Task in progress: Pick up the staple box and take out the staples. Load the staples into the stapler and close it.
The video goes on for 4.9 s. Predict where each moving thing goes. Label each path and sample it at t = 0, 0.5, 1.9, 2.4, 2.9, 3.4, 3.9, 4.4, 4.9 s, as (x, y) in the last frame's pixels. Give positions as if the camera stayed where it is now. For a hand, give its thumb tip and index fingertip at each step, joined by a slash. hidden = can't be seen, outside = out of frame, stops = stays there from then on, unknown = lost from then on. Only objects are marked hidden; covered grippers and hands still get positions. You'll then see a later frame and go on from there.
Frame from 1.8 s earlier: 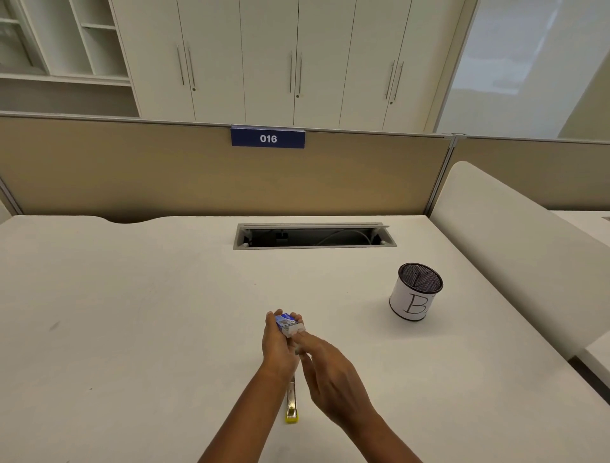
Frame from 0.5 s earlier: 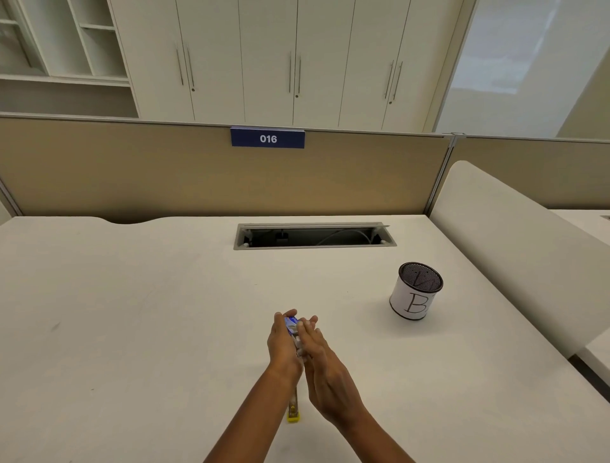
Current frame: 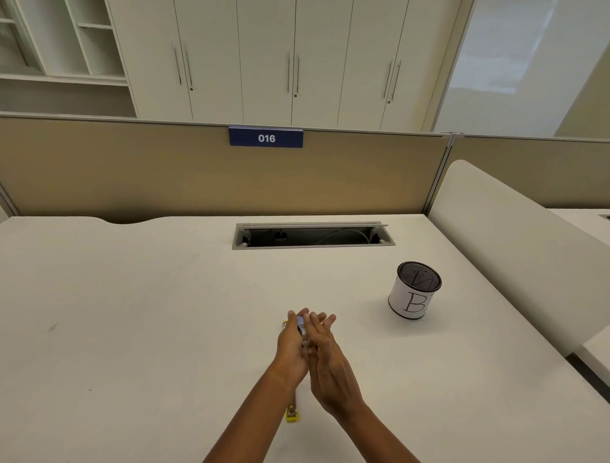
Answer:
small blue staple box: (301, 326) (297, 327) (295, 320) (298, 321) (307, 322) (313, 332) (382, 327) (401, 334) (404, 333)
strip of staples: hidden (330, 333) hidden hidden hidden hidden (338, 356) stops
left hand: (295, 310)/(319, 311) (286, 316)/(304, 313) (284, 306)/(300, 310) (286, 311)/(306, 315) (297, 312)/(317, 314) (308, 318)/(324, 324) (283, 318)/(293, 317) (271, 335)/(267, 323) (266, 336)/(277, 347)
right hand: (307, 339)/(301, 315) (335, 340)/(330, 336) (304, 337)/(299, 330) (308, 324)/(302, 323) (311, 326)/(309, 311) (307, 336)/(304, 309) (377, 340)/(375, 312) (405, 344)/(397, 318) (340, 350)/(335, 332)

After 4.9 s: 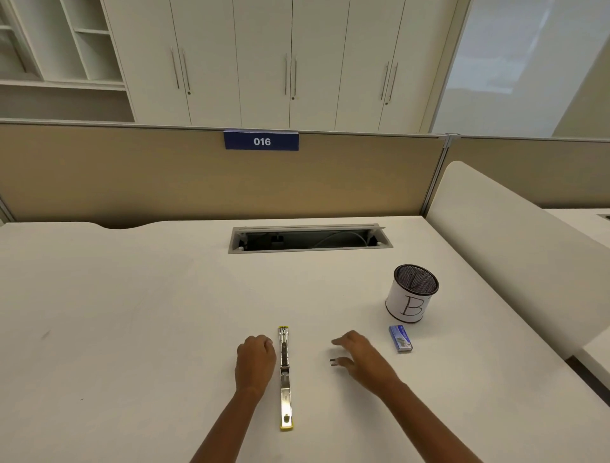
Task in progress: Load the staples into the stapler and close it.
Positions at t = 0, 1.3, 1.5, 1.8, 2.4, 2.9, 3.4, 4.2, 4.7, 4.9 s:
yellow and metal stapler: (285, 378) (304, 389) (307, 388) (306, 385) (294, 376) (299, 375) (309, 371) (313, 377) (310, 385) (305, 386)
strip of staples: (334, 362) (306, 361) (307, 357) (306, 344) (306, 353) (318, 322) (300, 333) (301, 341) (298, 343) hidden
left hand: (261, 342)/(273, 353) (292, 351)/(296, 368) (290, 348)/(297, 363) (298, 341)/(300, 355) (283, 328)/(289, 336) (290, 328)/(297, 334) (291, 326)/(300, 333) (298, 331)/(309, 335) (297, 336)/(307, 346) (298, 336)/(308, 344)
right hand: (336, 356)/(332, 337) (311, 361)/(302, 358) (313, 355)/(302, 355) (310, 342)/(302, 343) (313, 348)/(302, 351) (311, 324)/(310, 316) (302, 335)/(302, 326) (300, 345)/(303, 337) (293, 334)/(299, 353) (292, 336)/(296, 347)

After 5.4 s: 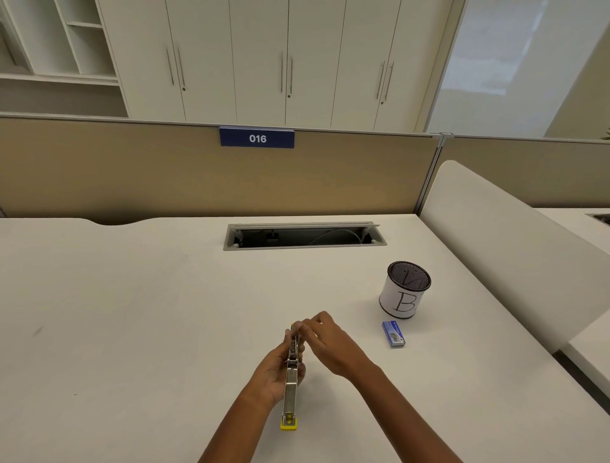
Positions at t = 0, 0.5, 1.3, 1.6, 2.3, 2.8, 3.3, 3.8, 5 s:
yellow and metal stapler: (292, 375) (298, 377) (290, 366) (289, 346) (304, 346) (304, 339) (300, 335) (301, 341) (299, 333)
left hand: (290, 330)/(303, 342) (292, 333)/(306, 342) (273, 328)/(286, 335) (281, 329)/(293, 336) (300, 335)/(311, 336) (308, 333)/(308, 314) (301, 330)/(302, 315) (298, 328)/(304, 318) (267, 334)/(257, 360)
right hand: (297, 321)/(292, 330) (291, 340)/(295, 324) (296, 378)/(288, 335) (285, 348)/(289, 314) (294, 333)/(286, 339) (297, 336)/(295, 329) (295, 333)/(295, 329) (290, 333)/(298, 336) (289, 332)/(309, 333)

